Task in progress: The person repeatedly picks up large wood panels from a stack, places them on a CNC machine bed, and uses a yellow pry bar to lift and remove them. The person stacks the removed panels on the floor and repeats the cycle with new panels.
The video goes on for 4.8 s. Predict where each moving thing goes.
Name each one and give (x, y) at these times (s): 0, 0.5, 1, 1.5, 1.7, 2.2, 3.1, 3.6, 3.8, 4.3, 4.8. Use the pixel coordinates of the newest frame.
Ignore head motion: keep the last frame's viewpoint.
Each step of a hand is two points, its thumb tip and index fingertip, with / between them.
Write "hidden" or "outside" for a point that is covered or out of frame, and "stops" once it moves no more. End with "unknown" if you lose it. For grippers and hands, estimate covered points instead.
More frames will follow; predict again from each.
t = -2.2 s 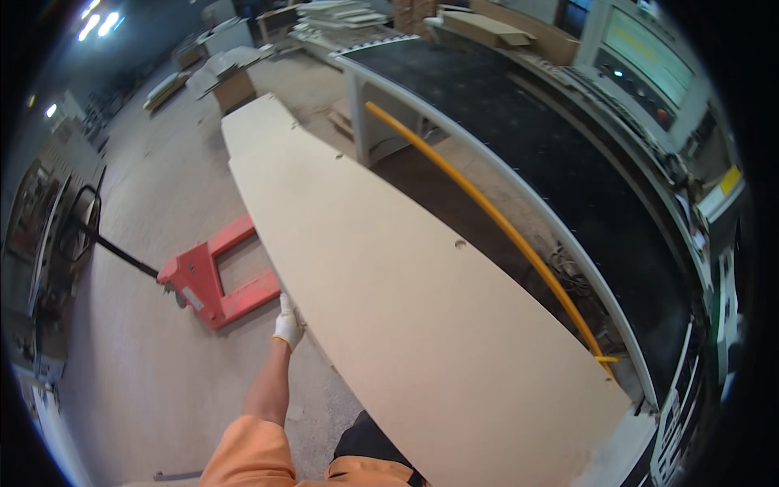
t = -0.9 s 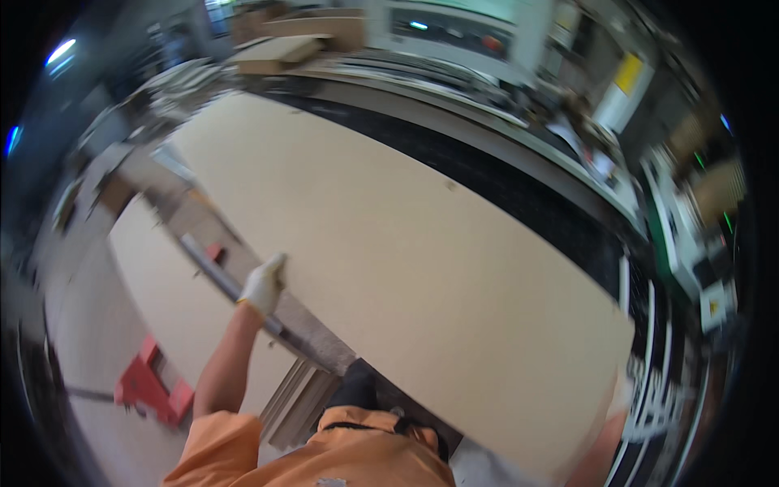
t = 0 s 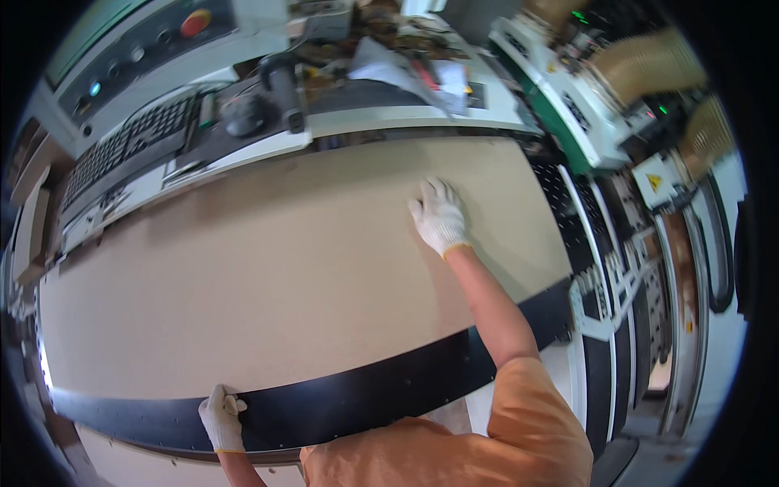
large beige wood panel: (310, 268) (231, 286) (325, 266) (344, 252) (312, 249) (272, 249) (259, 223) stops
yellow air blow gun: (453, 395) (453, 395) (453, 395) (453, 395) (453, 395) (453, 395) (437, 429) (423, 456) outside outside (418, 447)
left hand: (220, 386)/(234, 397) (234, 381)/(253, 404) (248, 376)/(263, 393) (241, 373)/(256, 390) (252, 371)/(264, 389) (253, 363)/(267, 376) (275, 392)/(288, 407) (255, 414)/(271, 425) (258, 427)/(277, 434) (313, 479)/(321, 483) (311, 466)/(321, 466)
right hand: (415, 199)/(427, 182) (346, 152)/(338, 135) (400, 361)/(396, 309) (404, 356)/(407, 308) (403, 355)/(407, 308) (403, 342)/(409, 303) (453, 362)/(447, 363) (452, 439)/(445, 436) (395, 483)/(379, 470) outside/(395, 481) (434, 445)/(439, 436)

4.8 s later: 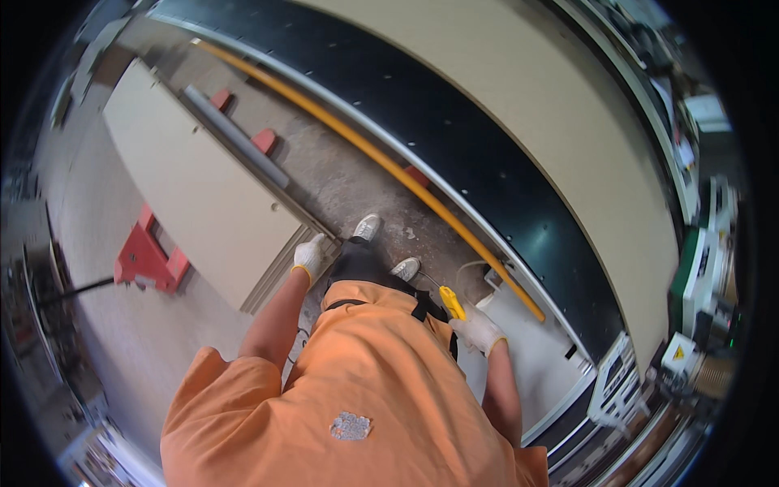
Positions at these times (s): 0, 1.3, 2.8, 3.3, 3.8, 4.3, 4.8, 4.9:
yellow air blow gun: (452, 303) (508, 420) (492, 293) (509, 272) (509, 257) (486, 271) (487, 283) (458, 289)
left hand: (324, 232)/(328, 243) (500, 193)/(470, 189) (484, 161)/(458, 167) (496, 156)/(474, 164) (494, 155)/(474, 163) (489, 154)/(465, 161) (487, 150)/(462, 156) (487, 148)/(462, 155)
right hand: (451, 322)/(457, 322) (512, 413)/(506, 408) (499, 311)/(480, 303) (499, 286)/(481, 279) (503, 272)/(490, 264) (483, 290)/(473, 279) (470, 301)/(468, 300) (458, 305)/(459, 302)

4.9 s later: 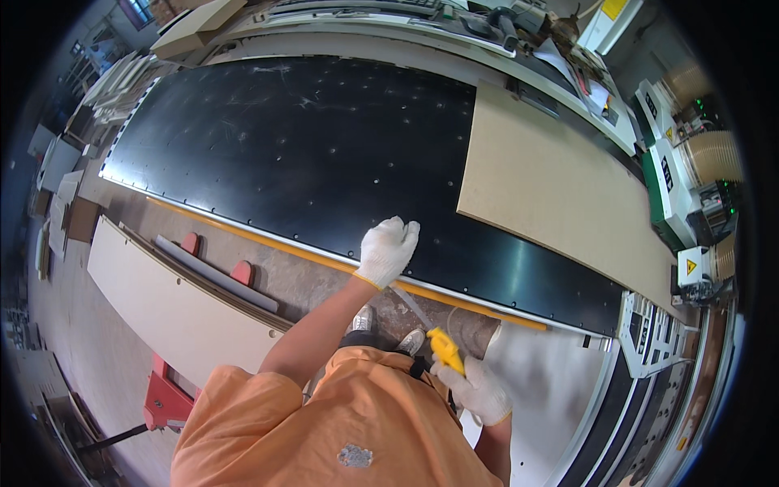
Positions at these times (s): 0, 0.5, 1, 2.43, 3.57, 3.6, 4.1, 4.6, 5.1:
yellow air blow gun: (444, 348) (422, 339) (431, 318) (582, 412) (451, 239) (450, 239) hidden hidden hidden
left hand: (416, 222)/(400, 237) (393, 214)/(384, 231) (386, 185)/(385, 199) (408, 203)/(395, 222) (399, 169)/(398, 184) (394, 165)/(394, 182) (359, 156)/(362, 177) stops
right hand: (443, 364)/(446, 360) (422, 360)/(424, 361) (428, 343)/(424, 344) (578, 411)/(567, 403) (454, 258)/(444, 265) (454, 257)/(443, 264) (464, 238)/(453, 246) (472, 236)/(460, 244) (473, 230)/(462, 238)

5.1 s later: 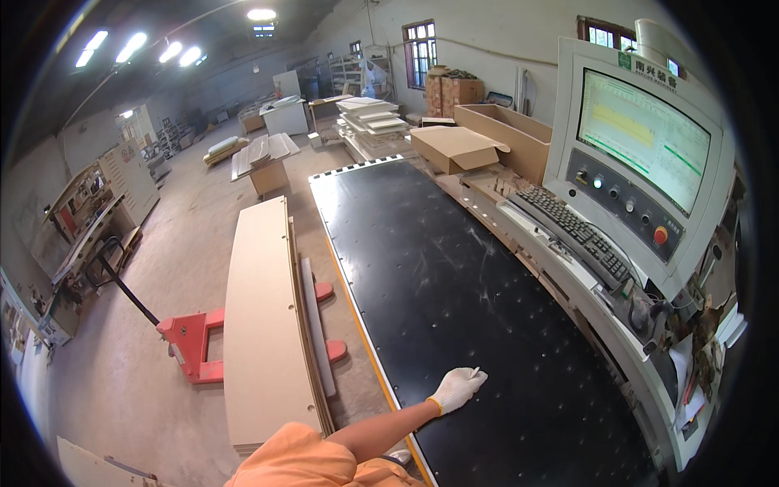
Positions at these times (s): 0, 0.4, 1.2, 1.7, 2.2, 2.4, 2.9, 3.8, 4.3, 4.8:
left hand: (485, 373)/(473, 390) (486, 372)/(473, 385) (474, 371)/(473, 376) (519, 470)/(495, 472) outside outside outside (513, 479)/(495, 480) outside outside
right hand: (501, 483)/(491, 482) (502, 485)/(493, 484) outside outside unknown

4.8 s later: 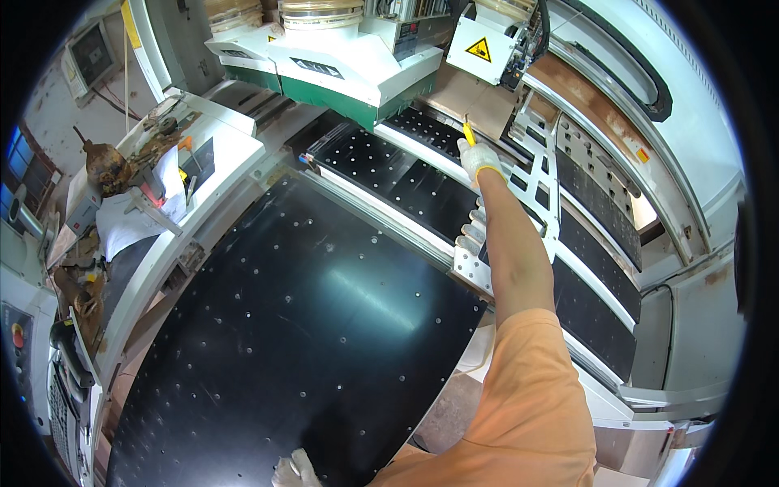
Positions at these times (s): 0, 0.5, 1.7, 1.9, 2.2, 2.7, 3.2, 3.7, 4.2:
large beige wood panel: (472, 100) (472, 100) (472, 100) (472, 100) (472, 100) (472, 100) (472, 100) (472, 100) (223, 423)
yellow air blow gun: (469, 135) (458, 137) (449, 146) (450, 146) (449, 146) (448, 146) (444, 153) (536, 294) hidden
left hand: (301, 458)/(303, 460) (303, 462)/(300, 455) (308, 469)/(304, 464) (308, 467)/(304, 464) (309, 469)/(306, 467) (306, 464)/(302, 463) (291, 453)/(291, 454) (255, 420)/(249, 422) (200, 455)/(196, 458)
right hand: (463, 141)/(472, 154) (451, 144)/(463, 156) (443, 156)/(456, 160) (443, 157)/(457, 160) (443, 157)/(457, 161) (443, 156)/(456, 161) (439, 161)/(453, 169) (520, 303)/(517, 299) (391, 412)/(397, 400)

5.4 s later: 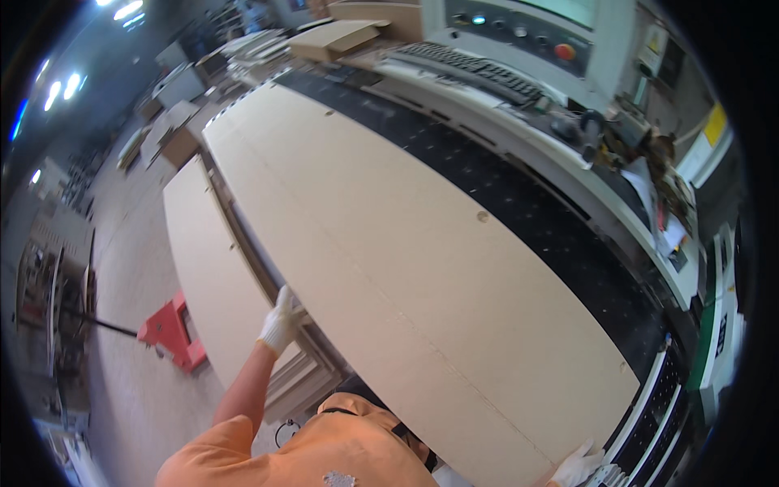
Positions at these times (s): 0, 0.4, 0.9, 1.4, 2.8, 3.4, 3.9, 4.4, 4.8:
large beige wood panel: (402, 268) (356, 302) (251, 333) (163, 456) outside outside outside outside hidden
large beige wood panel: (213, 268) (213, 268) (213, 268) (213, 268) (213, 268) (213, 268) (252, 319) (221, 322) (252, 369)
left hand: (292, 286)/(302, 300) (259, 298)/(272, 299) (186, 374)/(199, 369) (191, 486)/(196, 479) outside (231, 478)/outside (240, 389)/(248, 403) (270, 442)/(280, 452) (198, 360)/(211, 358)
right hand: (590, 439)/(603, 449) (555, 484)/(565, 485) (579, 486)/(595, 464) (398, 370)/(406, 333) outside (275, 435)/(286, 431) (300, 356)/(309, 340) (338, 418)/(342, 413) outside

